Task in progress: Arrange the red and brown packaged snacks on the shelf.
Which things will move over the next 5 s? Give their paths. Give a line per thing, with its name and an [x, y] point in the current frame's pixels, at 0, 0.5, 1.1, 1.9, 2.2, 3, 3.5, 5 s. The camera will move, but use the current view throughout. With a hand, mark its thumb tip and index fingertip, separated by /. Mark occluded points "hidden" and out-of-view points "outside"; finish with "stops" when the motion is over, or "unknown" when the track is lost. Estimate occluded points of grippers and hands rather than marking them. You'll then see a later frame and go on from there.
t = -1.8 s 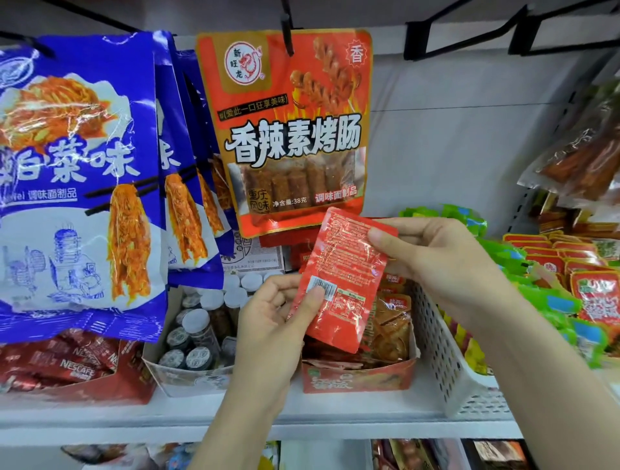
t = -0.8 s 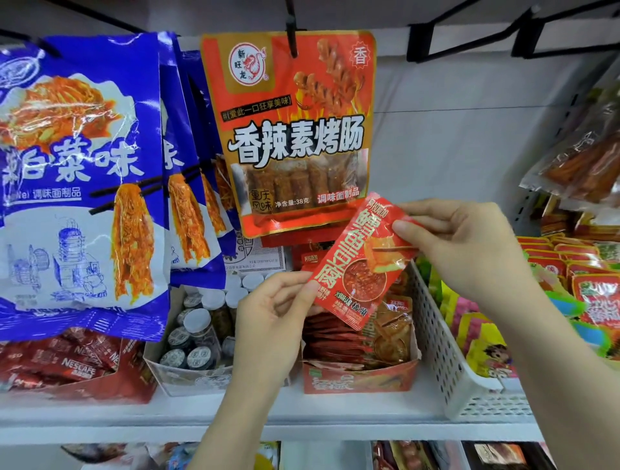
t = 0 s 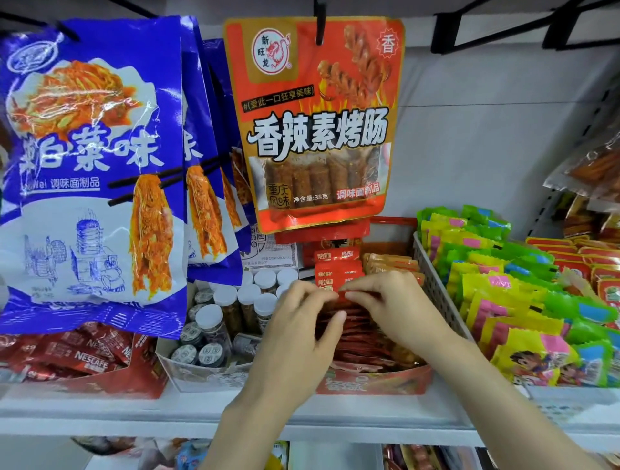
small red tofu snack packet: [338, 275] [338, 289] [360, 268] [392, 267] [393, 269] [366, 284] [382, 275] [338, 284]
left hand: [344, 310]/[342, 291] [344, 321]/[342, 296] [358, 327]/[358, 304] [370, 307]/[373, 297] [366, 302]/[370, 299] [360, 291]/[354, 284] [381, 296]/[391, 294] [344, 315]/[342, 294]
right hand: [345, 291]/[336, 286] [353, 279]/[351, 263] [374, 242]/[373, 238] [417, 209]/[420, 202] [421, 212]/[423, 207] [389, 251]/[381, 244] [406, 230]/[378, 229] [353, 264]/[347, 257]

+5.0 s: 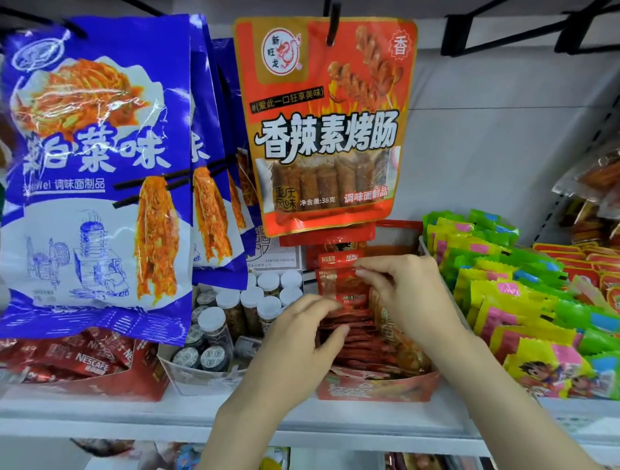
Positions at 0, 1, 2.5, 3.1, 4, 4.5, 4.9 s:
small red tofu snack packet: hidden [341, 290] [393, 277] [385, 278] [376, 286] [392, 263] [342, 288]
left hand: [349, 320]/[347, 298] [346, 323]/[349, 297] [379, 273]/[432, 296] [372, 291]/[370, 290] [363, 287]/[353, 290] [373, 317]/[360, 298] [363, 321]/[353, 296]
right hand: [358, 268]/[352, 261] [357, 282]/[344, 265] [432, 217]/[419, 214] [414, 232]/[402, 234] [405, 243]/[396, 243] [402, 243]/[400, 234] [355, 273]/[352, 266]

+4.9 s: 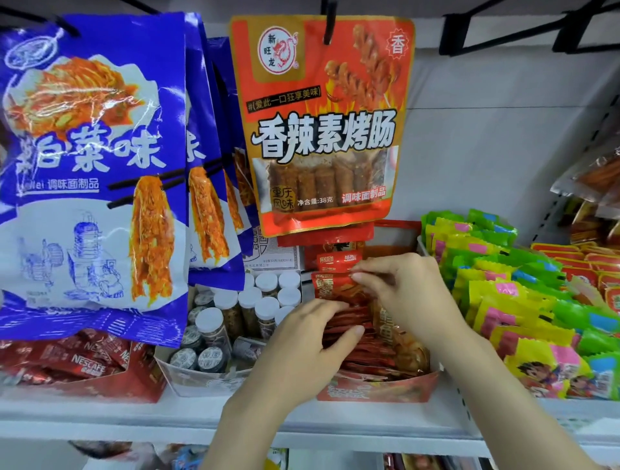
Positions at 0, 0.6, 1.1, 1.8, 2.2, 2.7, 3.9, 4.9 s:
small red tofu snack packet: hidden hidden [339, 290] [385, 265] [399, 286] [387, 291] [394, 266] [394, 255]
left hand: [362, 322]/[352, 296] [352, 323]/[351, 293] [336, 307]/[351, 300] [352, 307]/[353, 299] [387, 300]/[368, 267] [343, 270]/[375, 283] [410, 304]/[429, 306] [360, 296]/[338, 266]
right hand: [354, 274]/[350, 266] [376, 283]/[344, 283] [353, 284]/[350, 273] [398, 243]/[397, 241] [410, 234]/[407, 221] [404, 252]/[393, 241] [422, 220]/[391, 219] [412, 237]/[406, 228]

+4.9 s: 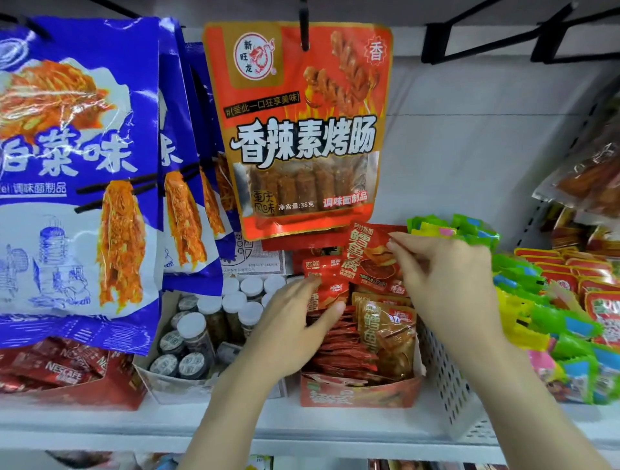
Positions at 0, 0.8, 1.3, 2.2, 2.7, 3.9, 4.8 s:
small red tofu snack packet: [376, 260] [325, 297] hidden hidden hidden hidden hidden
small red tofu snack packet: hidden hidden [324, 285] [372, 275] [382, 271] [378, 283] [364, 292]
left hand: [343, 301]/[323, 271] [315, 311]/[322, 305] [327, 316]/[319, 318] [328, 314]/[336, 302] [358, 297]/[354, 284] [354, 295]/[362, 284] [350, 300]/[354, 296]
right hand: [394, 242]/[388, 232] [333, 292]/[328, 297] [336, 280]/[341, 288] [382, 250]/[384, 246] [401, 214]/[406, 218] [405, 205]/[364, 216] [427, 203]/[375, 226]

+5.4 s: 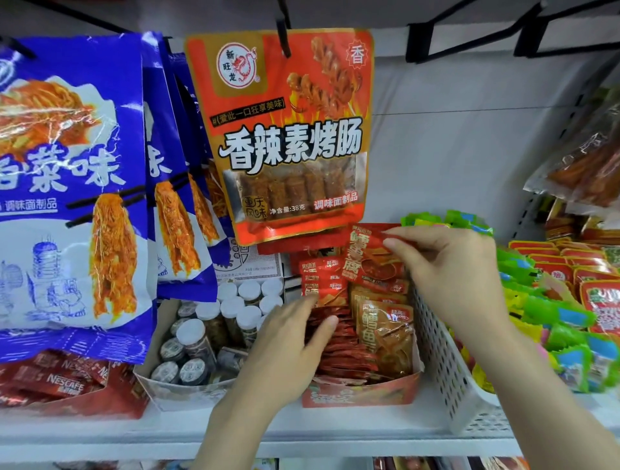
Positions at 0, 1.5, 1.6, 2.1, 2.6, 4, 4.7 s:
small red tofu snack packet: hidden [319, 290] [320, 289] [349, 280] [372, 300] [341, 281] [352, 276]
left hand: [334, 314]/[323, 287] [324, 328]/[328, 306] [323, 329]/[328, 302] [319, 318]/[328, 309] [364, 318]/[368, 300] [325, 281]/[369, 296] [303, 288]/[314, 276]
right hand: [388, 238]/[387, 230] [325, 291]/[325, 284] [329, 285]/[331, 279] [360, 270]/[356, 267] [377, 234]/[381, 236] [361, 244]/[341, 234] [374, 250]/[374, 236]

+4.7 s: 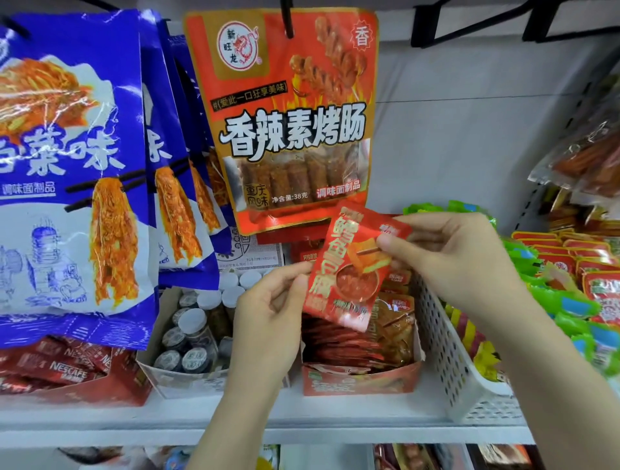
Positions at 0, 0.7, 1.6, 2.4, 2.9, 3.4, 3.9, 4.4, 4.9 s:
small red tofu snack packet: [355, 266] [322, 281] hidden hidden hidden hidden hidden hidden hidden
small red tofu snack packet: hidden hidden [324, 279] [329, 279] [352, 271] [350, 263] [342, 277] [344, 271] [342, 277]
left hand: [306, 277]/[316, 265] [325, 301]/[332, 290] [320, 298]/[326, 287] [316, 296]/[309, 281] [342, 285]/[357, 275] [310, 253]/[381, 275] [322, 278]/[318, 274] [278, 253]/[330, 276] [323, 269]/[323, 267]
right hand: [378, 239]/[378, 225] [339, 270]/[328, 264] [338, 268]/[335, 254] [350, 261]/[354, 260] [373, 219]/[367, 231] [381, 215]/[359, 220] [365, 227]/[350, 231] [370, 230]/[350, 228] [388, 215]/[360, 229]

